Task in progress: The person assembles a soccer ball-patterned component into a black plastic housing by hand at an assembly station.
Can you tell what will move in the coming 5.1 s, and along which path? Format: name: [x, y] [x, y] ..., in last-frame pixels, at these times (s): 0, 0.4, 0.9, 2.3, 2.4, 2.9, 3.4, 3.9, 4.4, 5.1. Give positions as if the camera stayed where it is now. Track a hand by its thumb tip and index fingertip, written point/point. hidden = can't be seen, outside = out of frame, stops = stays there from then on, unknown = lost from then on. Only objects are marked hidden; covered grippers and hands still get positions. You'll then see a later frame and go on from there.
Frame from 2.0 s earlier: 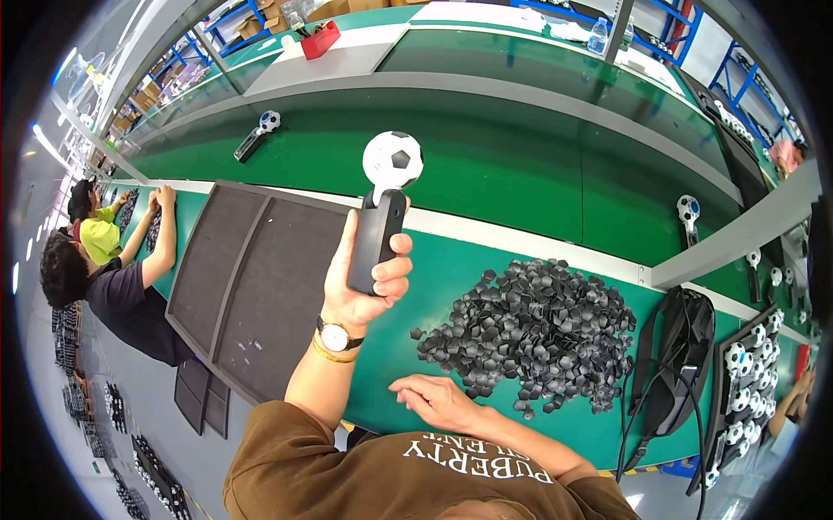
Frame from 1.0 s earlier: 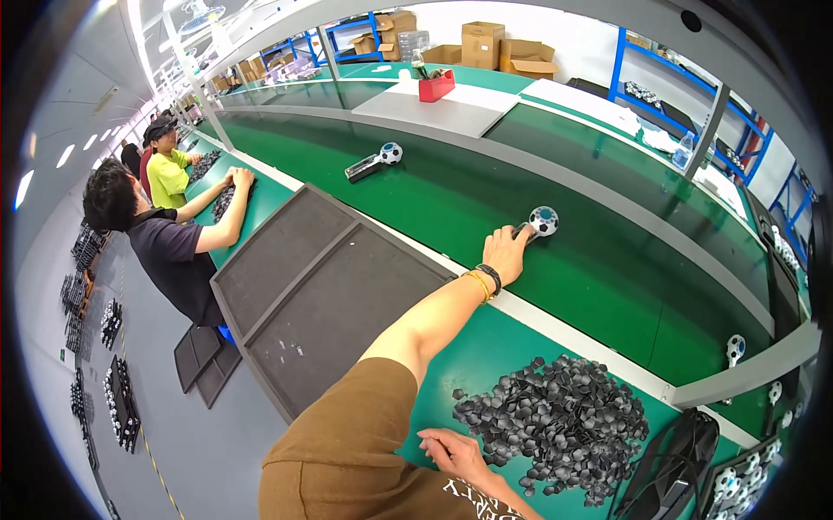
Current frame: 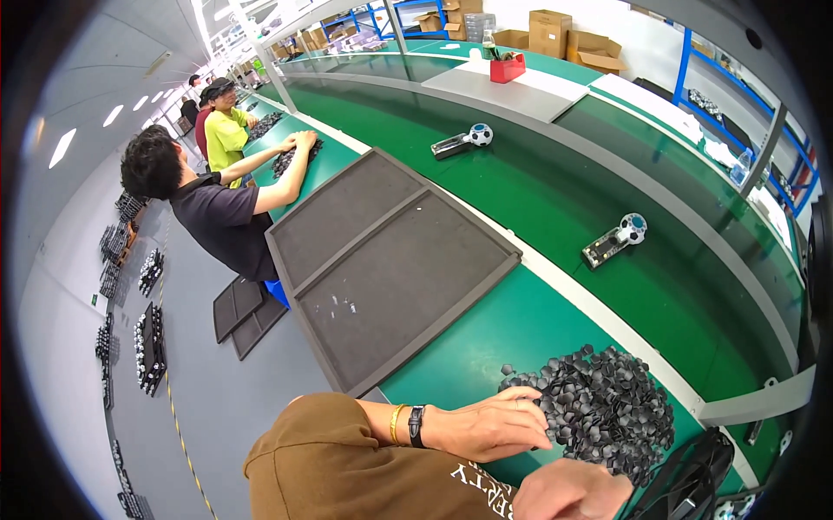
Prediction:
left hand: [528, 444]/[544, 444] [537, 447]/[555, 448] [542, 449]/[560, 447] [534, 445]/[541, 451] [537, 445]/[544, 451] [537, 441]/[544, 447] [533, 443]/[548, 447] [532, 438]/[548, 441] [520, 423]/[534, 429] [506, 423]/[526, 429]
right hand: [551, 509]/[559, 505] outside outside [531, 409]/[530, 407] [530, 409]/[529, 407] [529, 401]/[529, 391] [519, 407]/[520, 395] [528, 402]/[533, 392] [516, 389]/[519, 374] [513, 384]/[516, 372]

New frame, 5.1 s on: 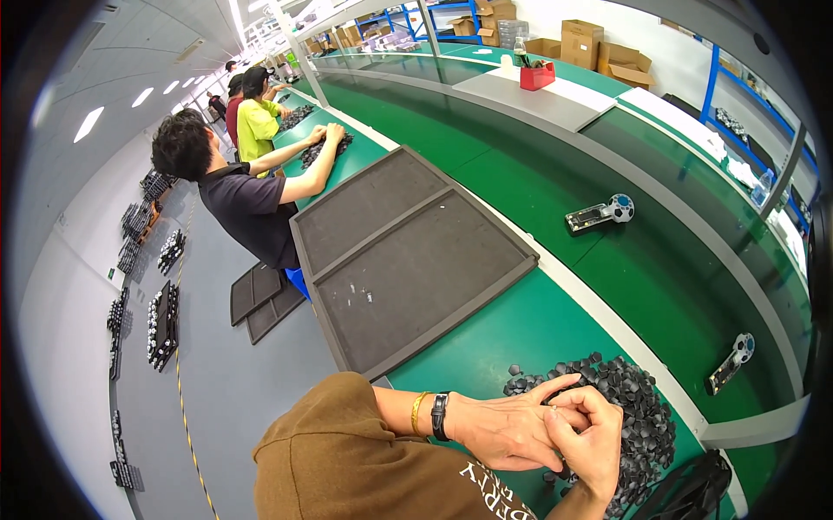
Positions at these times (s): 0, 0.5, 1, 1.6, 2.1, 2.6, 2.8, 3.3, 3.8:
left hand: [538, 457]/[557, 465] [534, 452]/[544, 458] [531, 443]/[546, 449] [471, 403]/[488, 376] [462, 407]/[482, 384] [450, 412]/[475, 403] [448, 415]/[473, 409] [445, 410]/[469, 406] [440, 403]/[463, 398]
right hand: [550, 421]/[555, 410] [546, 421]/[549, 408] [544, 415]/[545, 403] [463, 413]/[460, 408] [458, 414]/[457, 408] [478, 393]/[477, 387] [480, 388]/[480, 382] [479, 382]/[479, 375] [473, 372]/[473, 366]

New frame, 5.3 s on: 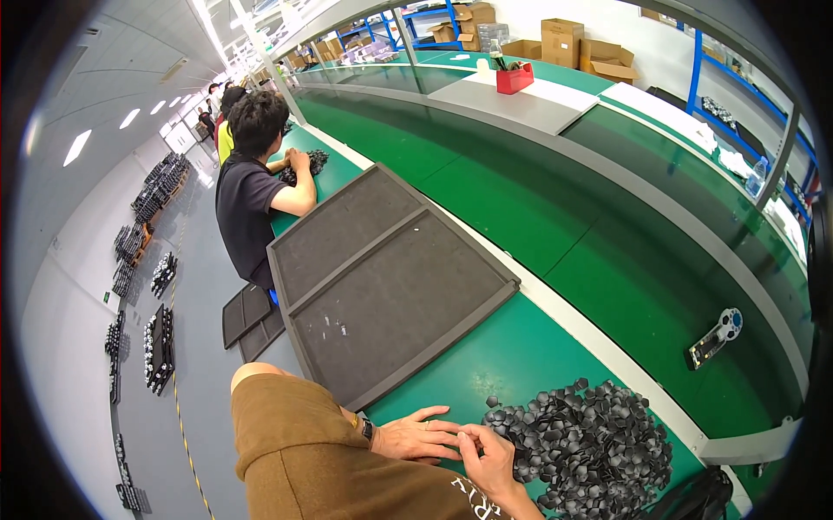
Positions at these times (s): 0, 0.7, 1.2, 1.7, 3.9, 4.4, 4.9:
left hand: [435, 462]/[458, 454] [441, 462]/[462, 455] [444, 465]/[467, 459] [449, 476]/[471, 471] [470, 512]/[490, 509] [472, 513]/[489, 510] unknown
right hand: [463, 437]/[463, 431] [467, 437]/[468, 432] [473, 443]/[473, 437] [480, 453]/[481, 448] [501, 495]/[500, 489] stops

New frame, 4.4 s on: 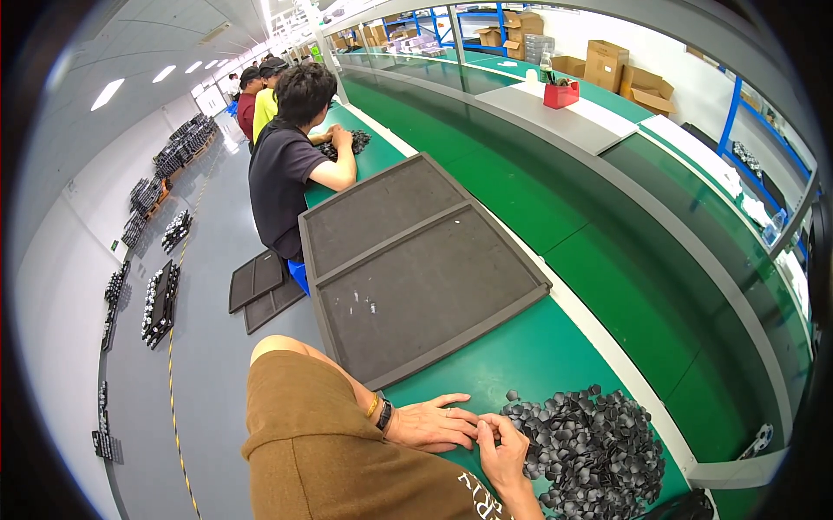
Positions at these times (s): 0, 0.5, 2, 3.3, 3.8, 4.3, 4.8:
right hand: [481, 426]/[481, 420] [481, 427]/[482, 421] [484, 427]/[483, 422] [469, 406]/[470, 407] [466, 396]/[466, 401] [467, 395]/[468, 401] [469, 404]/[469, 407]

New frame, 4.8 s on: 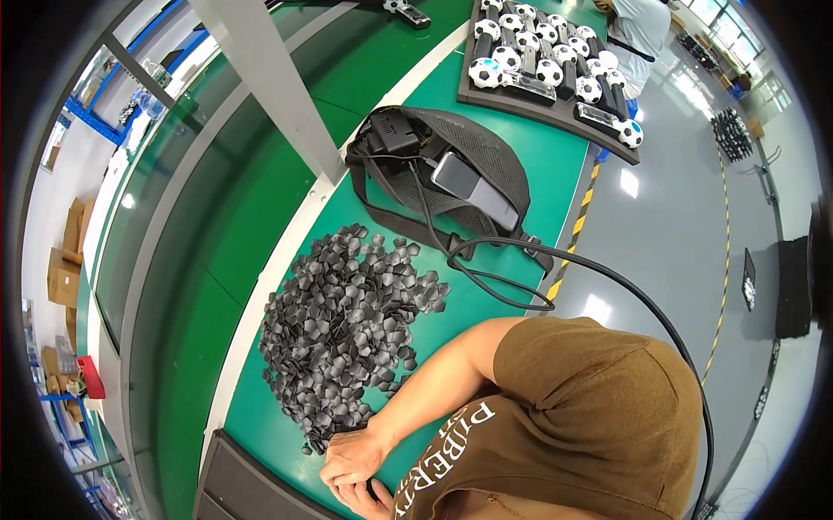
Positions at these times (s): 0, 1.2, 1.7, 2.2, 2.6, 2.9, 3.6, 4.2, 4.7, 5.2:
left hand: [366, 477]/[354, 469] [366, 472]/[356, 462] [363, 474]/[353, 463] [358, 478]/[350, 467] [285, 452]/[277, 440] [274, 420]/[269, 407] [266, 426]/[259, 412] [268, 425]/[262, 412] stops
right hand: [338, 482]/[341, 479] [335, 465]/[333, 465] [329, 468]/[330, 469] [334, 473]/[336, 473] [424, 466]/[420, 469] [516, 383]/[509, 379] [495, 373]/[491, 368] [581, 228]/[573, 223] [456, 156]/[450, 144] [474, 189]/[471, 151]

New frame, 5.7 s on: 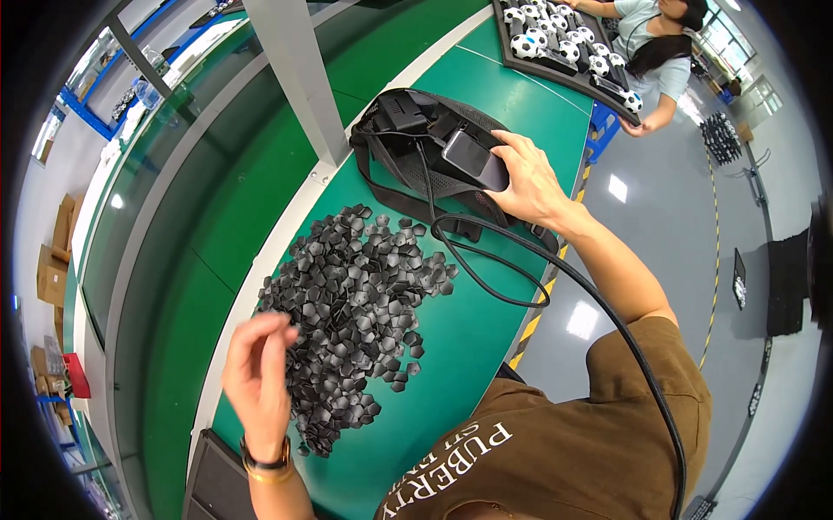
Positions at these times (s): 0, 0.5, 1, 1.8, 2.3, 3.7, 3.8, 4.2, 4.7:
silver-grey power bank: [483, 165] [484, 163] [470, 162] [389, 86] [368, 71] [423, 116] [424, 123] [422, 134] [425, 144]
black electronic box with cable: [402, 112] [402, 112] [402, 112] [402, 112] [396, 122] [483, 165] [486, 168] [491, 170] [495, 158]
left hand: [279, 339]/[279, 319] [411, 181]/[410, 148] [456, 175]/[466, 126] [387, 129]/[351, 86] [363, 116]/[321, 79] [411, 146]/[389, 103] [414, 151]/[395, 108] [404, 159]/[397, 118] [391, 160]/[401, 121]
right hand: [487, 193]/[494, 153] [487, 192]/[492, 155] [483, 187]/[483, 146] [465, 151]/[458, 141] [396, 137]/[398, 103] [498, 181]/[487, 135] [501, 182]/[490, 137] [510, 187]/[496, 140] [511, 176]/[494, 134]

